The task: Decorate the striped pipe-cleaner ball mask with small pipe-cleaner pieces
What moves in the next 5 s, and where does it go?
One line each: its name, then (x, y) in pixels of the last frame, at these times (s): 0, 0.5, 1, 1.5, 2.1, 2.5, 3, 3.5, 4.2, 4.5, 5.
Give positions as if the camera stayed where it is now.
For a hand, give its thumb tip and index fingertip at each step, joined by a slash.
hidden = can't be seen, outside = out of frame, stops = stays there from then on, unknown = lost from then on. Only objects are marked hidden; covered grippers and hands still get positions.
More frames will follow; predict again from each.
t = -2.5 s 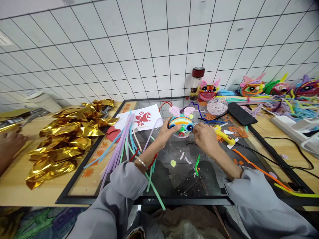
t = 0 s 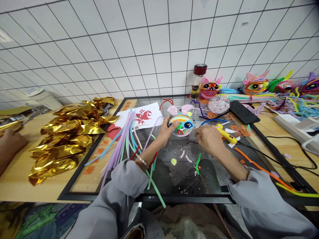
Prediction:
small pale yellow pipe-cleaner coil: (174, 161) (174, 161) (174, 161) (174, 161) (174, 161) (174, 161) (174, 161) (174, 161) (185, 139) (189, 134) (188, 136)
left hand: (178, 121)/(173, 115) (176, 119)/(173, 114) (178, 120)/(174, 115) (182, 126)/(177, 116) (185, 134)/(175, 115) (185, 136)/(175, 115) (184, 137)/(174, 114) (168, 117)/(168, 114) (170, 125)/(172, 123) (184, 137)/(185, 136) (184, 138)/(187, 140)
right hand: (199, 135)/(196, 139) (191, 140)/(188, 139) (199, 134)/(197, 131) (195, 135)/(195, 124) (195, 135)/(196, 124) (195, 137)/(195, 125) (198, 136)/(198, 123) (178, 155)/(177, 158) (183, 141)/(181, 142) (189, 136)/(190, 138) (189, 136)/(189, 140)

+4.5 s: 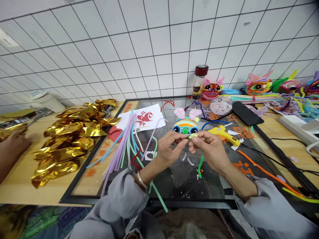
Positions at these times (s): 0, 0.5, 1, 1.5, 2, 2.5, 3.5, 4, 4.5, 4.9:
small pale yellow pipe-cleaner coil: (191, 137) (191, 138) (190, 140) (190, 138) (190, 139) (189, 141) (190, 142) (191, 145) stops
yellow hot glue gun: (223, 133) (223, 133) (223, 133) (223, 133) (223, 133) (223, 133) (231, 124) (235, 120) (233, 121) (217, 133)
left hand: (186, 140)/(187, 139) (186, 141)/(189, 142) (187, 141)/(189, 144) (186, 142)/(189, 142) (186, 142)/(186, 145) (189, 143)/(187, 148) (189, 144)/(189, 144) (187, 147)/(191, 147) (190, 147)/(190, 146) (190, 147)/(191, 147)

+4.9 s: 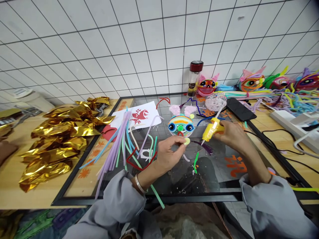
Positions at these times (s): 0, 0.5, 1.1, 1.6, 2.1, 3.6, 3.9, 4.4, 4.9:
small pale yellow pipe-cleaner coil: (187, 141) (187, 141) (180, 135) (178, 134) (179, 133) (180, 134) stops
yellow hot glue gun: (212, 129) (220, 119) (218, 121) (217, 125) stops
left hand: (186, 144)/(186, 143) (185, 143)/(185, 142) (182, 136)/(180, 131) (181, 134)/(178, 134) (180, 132)/(179, 134) (180, 133)/(179, 137) stops
right hand: (217, 133)/(218, 130) (219, 126)/(222, 124) (211, 127)/(224, 129) (214, 130)/(222, 132) (214, 130)/(222, 133) stops

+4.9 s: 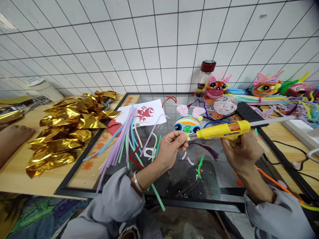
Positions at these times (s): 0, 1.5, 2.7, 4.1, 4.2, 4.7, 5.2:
striped pipe-cleaner ball mask with pink ears: (187, 125) (187, 125) (187, 125) (187, 125) (187, 125) (189, 127) (185, 132)
small pale yellow pipe-cleaner coil: (188, 138) (189, 138) (188, 138) (168, 122) (168, 121) (166, 121) (170, 123)
yellow hot glue gun: (225, 131) (226, 131) (224, 131) (224, 133) (224, 134) (232, 136) (232, 136)
left hand: (188, 136)/(186, 138) (189, 136)/(187, 139) (188, 136)/(187, 139) (169, 123)/(167, 122) (169, 122)/(167, 122) (167, 122)/(164, 121) (170, 124)/(170, 123)
right hand: (225, 136)/(231, 141) (224, 135)/(232, 141) (225, 136)/(232, 142) (221, 135)/(230, 132) (221, 134)/(230, 130) (191, 122)/(203, 113) (188, 130)/(192, 115)

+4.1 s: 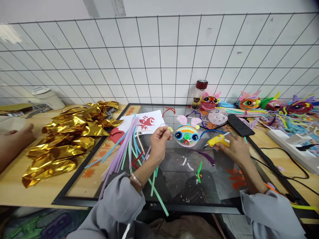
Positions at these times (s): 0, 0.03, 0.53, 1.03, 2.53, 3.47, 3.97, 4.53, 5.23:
striped pipe-cleaner ball mask with pink ears: (187, 135) (187, 135) (187, 135) (184, 139) (185, 142) stops
small pale yellow pipe-cleaner coil: (170, 129) (170, 129) (168, 129) (171, 131) (177, 133) (178, 132) (179, 133) hidden hidden
yellow hot glue gun: (218, 141) (218, 141) (225, 143) stops
left hand: (171, 130)/(168, 130) (171, 130)/(169, 130) (169, 129)/(166, 129) (172, 131)/(171, 131) (176, 133)/(178, 132) (179, 134)/(179, 133) (178, 134)/(179, 135) stops
right hand: (216, 143)/(223, 140) (216, 142)/(223, 138) (189, 130)/(199, 122) (187, 137)/(190, 124) (189, 144)/(192, 126) (189, 143)/(192, 129) stops

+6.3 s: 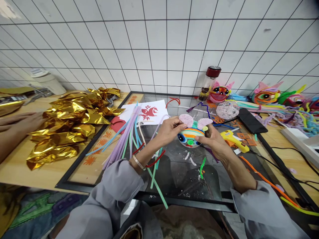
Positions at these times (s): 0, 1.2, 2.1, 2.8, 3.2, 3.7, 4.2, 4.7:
left hand: (187, 125)/(184, 129) (184, 119)/(180, 128) (186, 124)/(182, 128) (187, 124)/(183, 128) (186, 124)/(182, 130) (185, 122)/(181, 129) (179, 117)/(181, 122) (181, 122)/(180, 122)

